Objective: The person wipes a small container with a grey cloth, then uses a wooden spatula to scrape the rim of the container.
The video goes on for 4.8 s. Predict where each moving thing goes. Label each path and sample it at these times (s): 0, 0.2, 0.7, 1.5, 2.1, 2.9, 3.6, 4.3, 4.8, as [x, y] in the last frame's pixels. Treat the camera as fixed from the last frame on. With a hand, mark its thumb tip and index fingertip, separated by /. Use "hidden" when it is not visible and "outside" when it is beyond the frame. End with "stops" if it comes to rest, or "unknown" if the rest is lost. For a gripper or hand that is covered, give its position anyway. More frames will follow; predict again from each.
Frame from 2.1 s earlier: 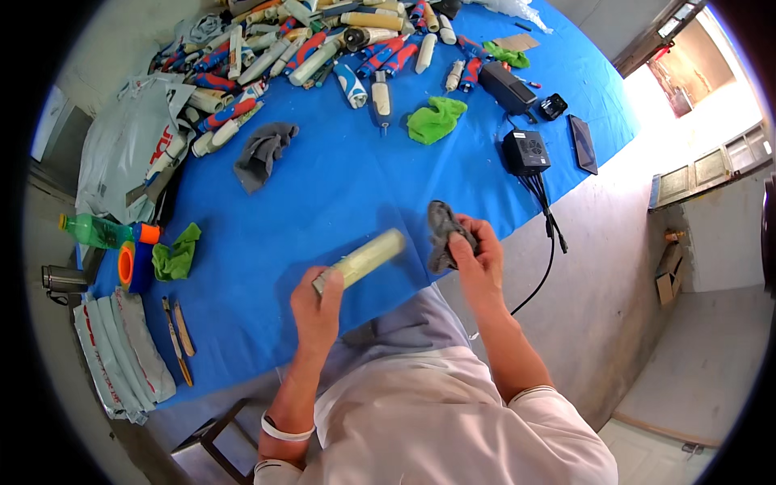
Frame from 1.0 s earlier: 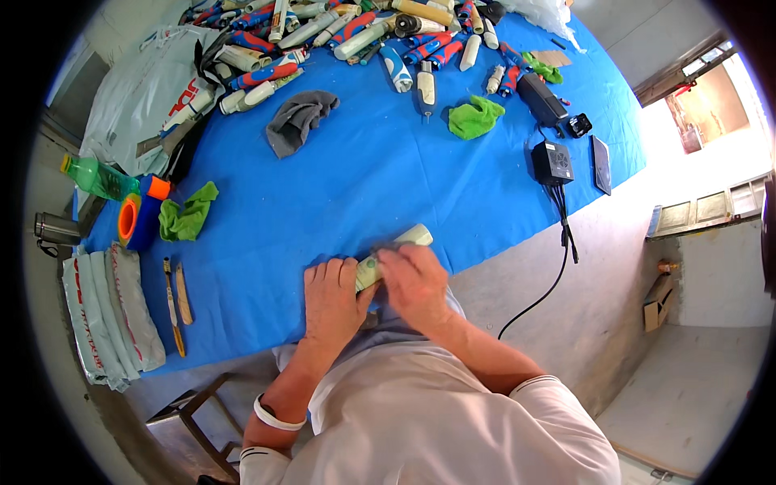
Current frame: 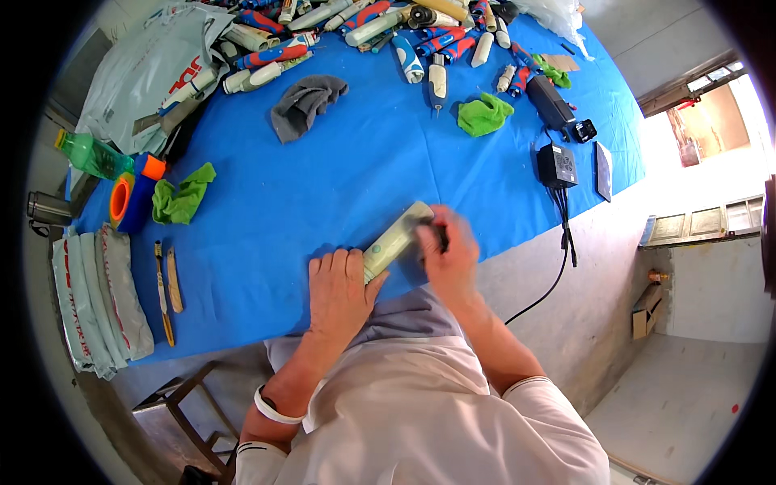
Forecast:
grey cloth: [430, 235] [382, 257] [396, 240] hidden hidden [389, 232] [424, 221] [425, 223] [420, 230]
right hand: [411, 238]/[413, 229] [384, 267]/[386, 258] [405, 242]/[404, 237] [414, 229]/[414, 219] [397, 249]/[391, 240] [399, 226]/[396, 219] [421, 204]/[418, 195] [417, 217]/[416, 210] [396, 251]/[392, 245]

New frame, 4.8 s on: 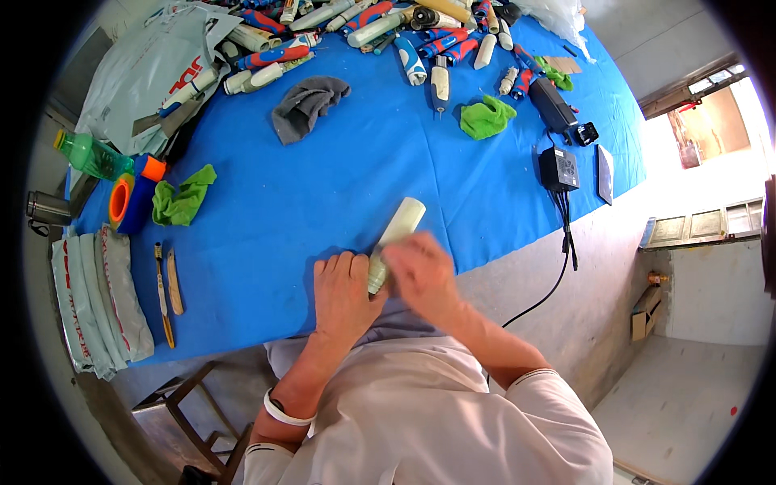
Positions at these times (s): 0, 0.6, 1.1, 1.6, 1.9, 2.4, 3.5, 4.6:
grey cloth: [419, 233] [413, 241] [424, 234] [434, 227] [427, 222] [370, 262] [407, 207] [408, 236]
right hand: [395, 254]/[391, 249] [409, 229]/[404, 223] [403, 238]/[396, 231] [442, 218]/[435, 195] [437, 215]/[434, 199] [388, 265]/[379, 254] [409, 224]/[403, 207] [416, 224]/[410, 216]

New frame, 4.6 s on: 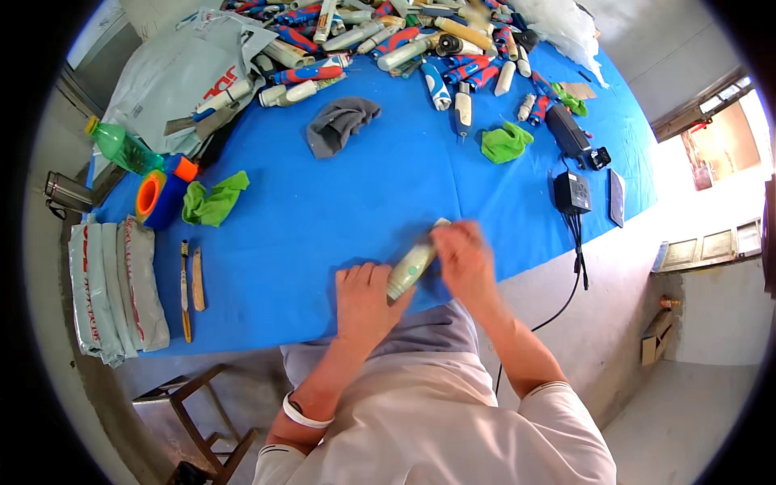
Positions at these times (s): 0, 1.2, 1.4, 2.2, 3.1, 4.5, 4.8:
grey cloth: [432, 252] [428, 250] [402, 279] [445, 248] [447, 256] [423, 269] [410, 283]
right hand: [440, 241]/[435, 233] [433, 253]/[426, 240] [416, 274]/[407, 265] [451, 239]/[450, 232] [445, 253]/[449, 243] [432, 267]/[428, 256] [415, 283]/[412, 275]

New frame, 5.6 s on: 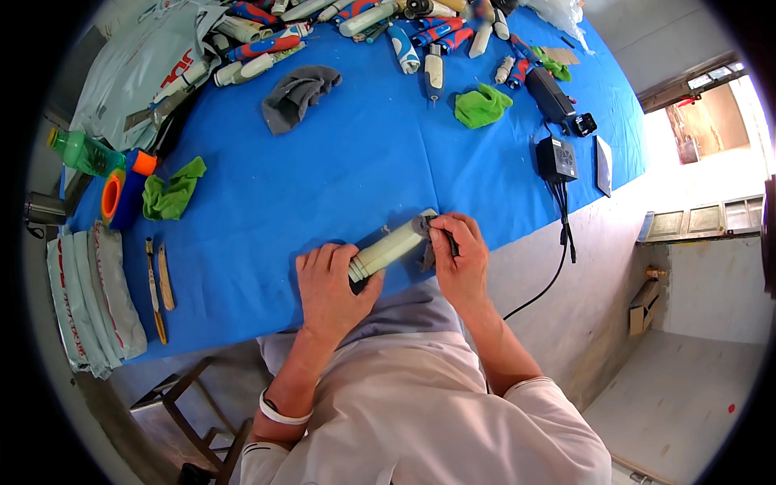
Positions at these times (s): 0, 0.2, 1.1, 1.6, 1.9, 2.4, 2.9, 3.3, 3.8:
grey cloth: [430, 240] [431, 238] [427, 234] [437, 230] [429, 230] [433, 240] [422, 241] [425, 244] [416, 246]
left hand: [375, 271]/[356, 253] [376, 272]/[358, 255] [380, 278]/[363, 261] [381, 277]/[362, 261] [380, 279]/[360, 263] [385, 279]/[364, 262] [386, 279]/[369, 265] stops
right hand: [435, 230]/[436, 221] [435, 230]/[433, 219] [426, 224]/[427, 217] [447, 210]/[446, 203] [432, 216]/[433, 202] [433, 226]/[432, 216] [429, 242]/[421, 229] [424, 246]/[420, 235] [421, 248]/[419, 237]

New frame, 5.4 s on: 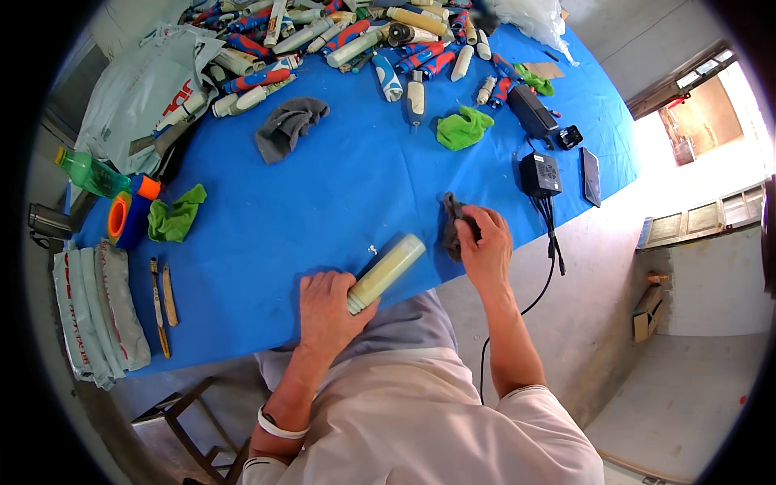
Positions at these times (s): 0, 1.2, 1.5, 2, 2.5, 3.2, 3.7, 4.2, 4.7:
cream cylindrical container: [386, 273] [377, 272] [374, 274] [373, 276] [381, 273] [380, 273] [370, 277] [379, 272] [373, 277]
grey cloth: [455, 227] [433, 259] [400, 259] [393, 253] [443, 253] [421, 241] [382, 255] [438, 232] [394, 258]
right hand: [468, 219]/[467, 210] [430, 260]/[432, 253] [413, 258]/[415, 240] [393, 238]/[396, 236] [451, 226]/[439, 220] [421, 219]/[428, 220] [385, 246]/[385, 239] [452, 207]/[451, 199] [394, 270]/[386, 247]

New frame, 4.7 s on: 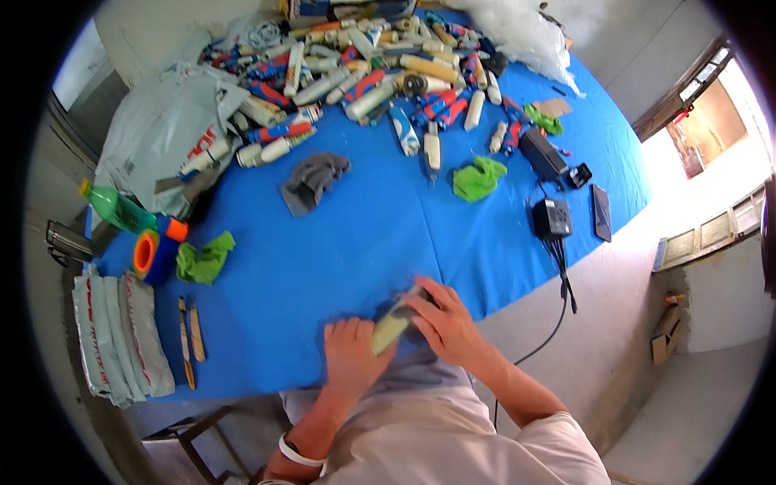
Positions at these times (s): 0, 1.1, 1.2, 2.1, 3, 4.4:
cream cylindrical container: [394, 323] [398, 321] [394, 327] [397, 322] [422, 318] [423, 324]
grey cloth: [415, 306] [412, 308] [403, 325] [406, 309] [436, 311] [428, 305]
left hand: [389, 341]/[372, 332] [399, 334]/[377, 329] [399, 336]/[377, 331] [400, 335]/[379, 330] [416, 336]/[402, 329] [421, 341]/[412, 334]
right hand: [414, 317]/[407, 296] [413, 298]/[411, 293] [405, 313]/[399, 306] [411, 302]/[406, 292] [445, 301]/[442, 281] [435, 306]/[434, 287]

